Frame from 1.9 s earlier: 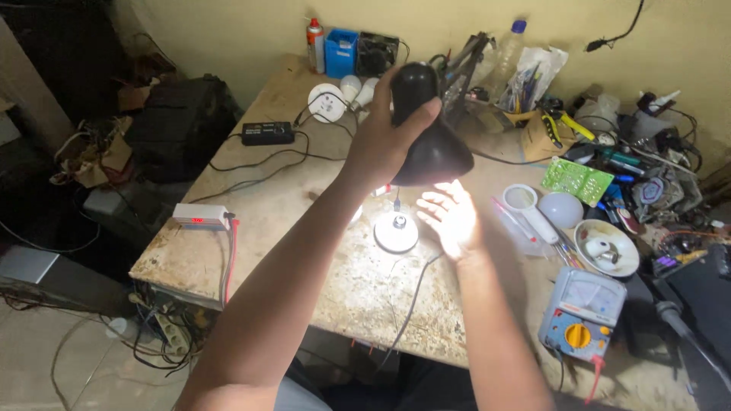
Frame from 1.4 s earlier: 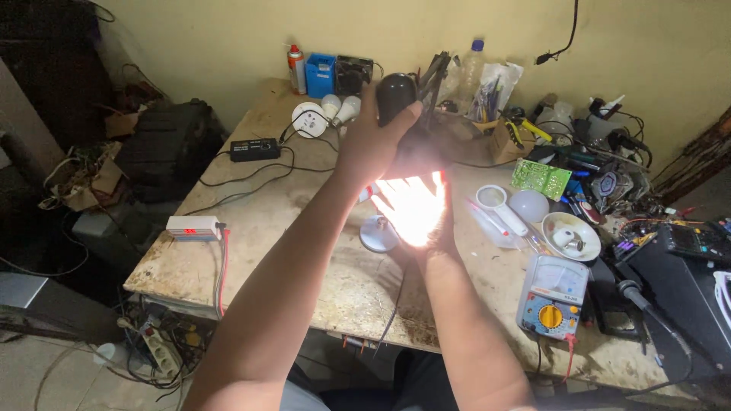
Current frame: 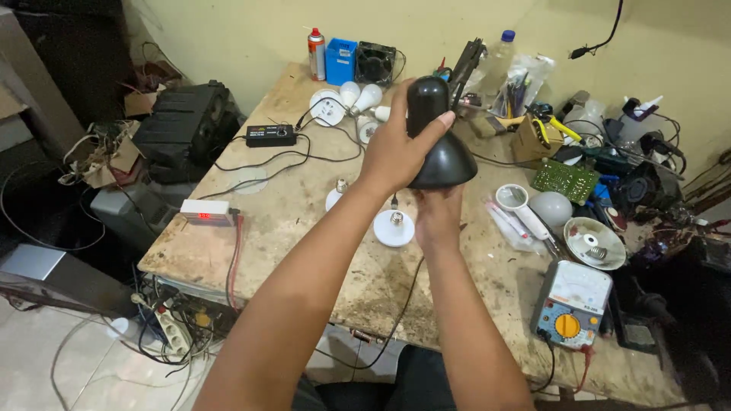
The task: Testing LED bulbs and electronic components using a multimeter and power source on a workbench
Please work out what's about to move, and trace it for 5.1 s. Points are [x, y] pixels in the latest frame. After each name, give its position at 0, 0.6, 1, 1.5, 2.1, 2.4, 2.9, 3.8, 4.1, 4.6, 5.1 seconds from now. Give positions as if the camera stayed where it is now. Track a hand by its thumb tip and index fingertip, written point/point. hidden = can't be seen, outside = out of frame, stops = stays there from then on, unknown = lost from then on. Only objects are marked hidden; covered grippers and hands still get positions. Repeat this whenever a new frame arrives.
black desk lamp: [437, 143] [439, 145] [440, 145] [440, 148] [440, 146] [434, 147] [445, 133] [455, 131] [454, 136] [454, 130] [459, 104]
black bare LED bulb: hidden hidden hidden hidden [450, 198] [498, 221] [488, 237] stops
flat white LED bulb: [394, 226] [394, 226] [394, 226] [394, 226] [394, 226] [394, 226] [394, 226] [437, 229] [444, 233] [468, 209] [479, 178]
left hand: [447, 117]/[420, 86] [452, 117]/[415, 82] [452, 118]/[414, 81] [451, 119]/[415, 82] [451, 117]/[413, 81] [447, 121]/[416, 86] [458, 102]/[419, 74] [470, 98]/[423, 71] [469, 102]/[430, 77] [471, 98]/[428, 74] [479, 70]/[451, 54]
right hand: [443, 175]/[431, 154] [432, 177]/[433, 155] [422, 174]/[433, 154] [413, 181]/[444, 161] [421, 203]/[464, 191] [482, 238]/[507, 228] [422, 238]/[442, 217] [462, 229]/[429, 214] [435, 252]/[457, 213] [471, 217]/[494, 204] [457, 197]/[503, 159]

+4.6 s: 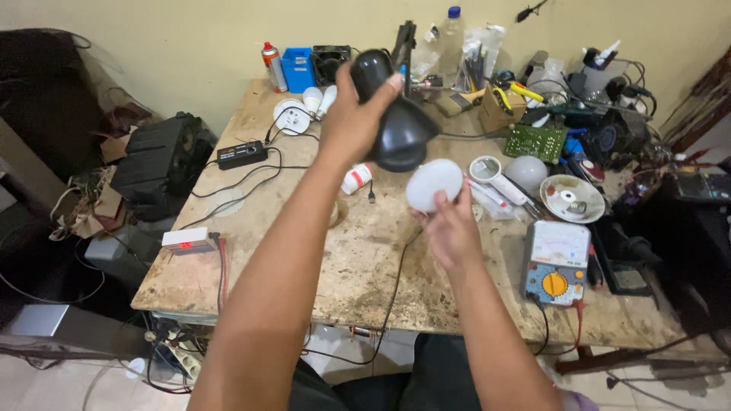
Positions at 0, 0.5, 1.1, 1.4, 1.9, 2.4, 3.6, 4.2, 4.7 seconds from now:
black desk lamp: [394, 112] [397, 86] [414, 103] [411, 107] [412, 119] [415, 123] [416, 128] [409, 128] [421, 129]
flat white LED bulb: [434, 186] [431, 153] [423, 144] [418, 147] hidden hidden hidden hidden hidden
left hand: [398, 78]/[361, 62] [404, 48]/[379, 39] [423, 61]/[385, 67] [419, 66]/[378, 72] [422, 83]/[376, 76] [430, 85]/[378, 76] [423, 99]/[381, 80] [414, 102]/[380, 79] [424, 95]/[385, 80]
right hand: [436, 193]/[461, 176] [412, 176]/[452, 131] [381, 143]/[453, 123] [378, 150]/[440, 124] [382, 160]/[436, 136] [411, 158]/[440, 137] [423, 148]/[431, 134] [407, 155]/[430, 133] [413, 148]/[434, 131]

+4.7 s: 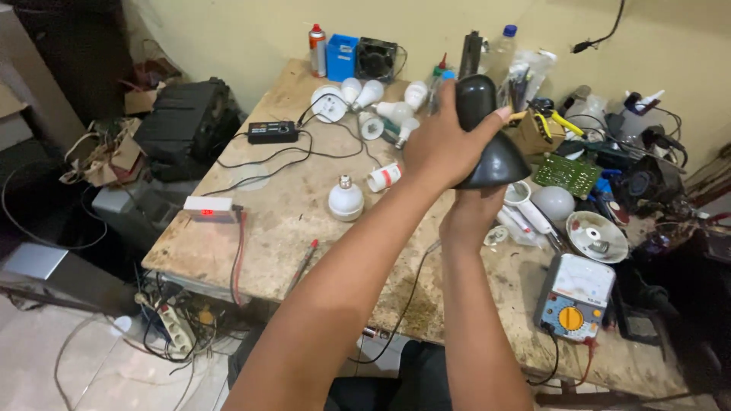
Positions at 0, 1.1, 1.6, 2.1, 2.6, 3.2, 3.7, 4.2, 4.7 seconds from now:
black desk lamp: [488, 143] [483, 139] [487, 138] [473, 140] [476, 140] [472, 142] [472, 141] [478, 135] [477, 129]
flat white LED bulb: hidden hidden hidden hidden hidden hidden [445, 194] [387, 259] [381, 247]
left hand: [506, 110]/[457, 87] [514, 106]/[454, 80] [521, 103]/[464, 83] [508, 103]/[453, 80] [511, 108]/[456, 82] [508, 111]/[453, 86] [506, 107]/[452, 84] [503, 94]/[463, 85] [355, 178]/[346, 160]
right hand: [467, 159]/[491, 146] [451, 164]/[479, 153] [447, 159]/[482, 149] [430, 161]/[493, 156] [437, 170]/[504, 161] [446, 169]/[480, 156] [465, 190]/[484, 174] [402, 240]/[401, 238] [413, 236]/[418, 226]

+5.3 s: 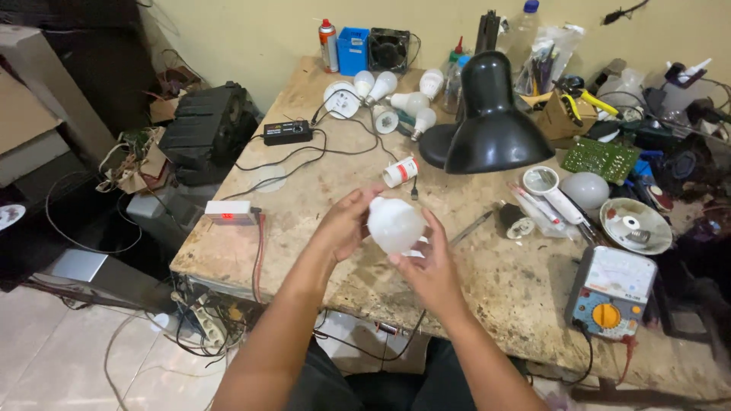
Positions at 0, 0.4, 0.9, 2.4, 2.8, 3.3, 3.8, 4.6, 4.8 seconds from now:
black desk lamp: [495, 120] [495, 120] [495, 120] [499, 114] [509, 93] [508, 115] [516, 134] stops
large white LED bulb: [395, 225] [415, 236] [418, 238] [489, 238] [541, 161] [529, 164] [527, 184] [524, 189] [525, 190]
left hand: [370, 190]/[381, 188] [398, 201]/[404, 189] [406, 202]/[408, 191] [529, 63]/[473, 63] [533, 33]/[497, 56] [537, 60]/[485, 72] [530, 79]/[482, 84] [530, 89]/[482, 85] [532, 89]/[486, 87]
right hand: [394, 257]/[426, 213] [398, 262]/[431, 219] [416, 266]/[437, 227] [466, 261]/[512, 230] [485, 178]/[568, 160] [491, 172]/[558, 149] [549, 192]/[571, 176] [525, 196]/[537, 186] [550, 195]/[548, 179]

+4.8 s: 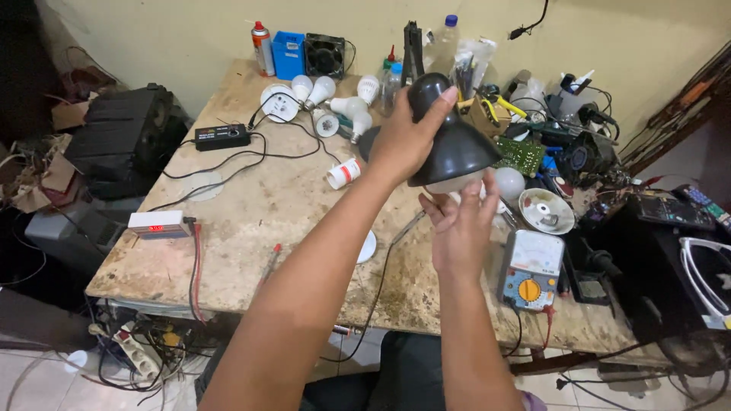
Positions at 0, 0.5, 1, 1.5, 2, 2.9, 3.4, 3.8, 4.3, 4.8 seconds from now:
black desk lamp: [448, 137] [447, 141] [448, 147] [448, 149] [446, 149] [446, 151] [445, 151] [439, 151] [440, 152] [459, 147]
large white LED bulb: [456, 182] [455, 184] [457, 191] [454, 192] [452, 193] [454, 195] [454, 196] [460, 194] [465, 193] [469, 211]
left hand: [455, 90]/[417, 89] [455, 95]/[418, 92] [457, 99]/[424, 95] [461, 101]/[421, 97] [458, 103]/[424, 95] [457, 103]/[424, 96] [461, 104]/[421, 96] [459, 103]/[427, 93] [461, 105]/[430, 94] [476, 103]/[439, 96]
right hand: [477, 186]/[475, 172] [479, 185]/[471, 175] [469, 189]/[466, 179] [469, 190]/[453, 183] [488, 184]/[434, 189] [417, 204]/[488, 179] [459, 197]/[463, 177] [415, 202]/[484, 179] [441, 198]/[470, 177] [438, 233]/[492, 212]

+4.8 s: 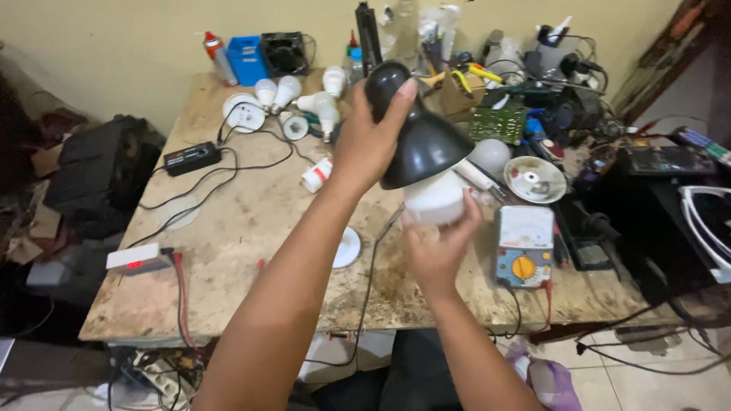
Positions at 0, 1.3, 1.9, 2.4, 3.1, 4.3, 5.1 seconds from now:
black desk lamp: [413, 131] [382, 104] [382, 104] [382, 104] [386, 106] [392, 118] [391, 119]
black bare LED bulb: hidden [430, 201] [423, 177] [414, 177] hidden hidden hidden
large white LED bulb: [434, 198] [285, 238] [282, 241] [262, 247] stops
left hand: [408, 85]/[381, 81] [313, 242]/[273, 226] [307, 255]/[265, 226] [300, 209]/[256, 180] [386, 87]/[357, 89] [399, 97]/[368, 99] [395, 96]/[368, 98]
right hand: [410, 223]/[462, 193] [416, 225]/[447, 195] [414, 209]/[450, 183] [396, 203]/[443, 180] [384, 146]/[416, 127] [404, 148]/[412, 141] [423, 148]/[394, 147]

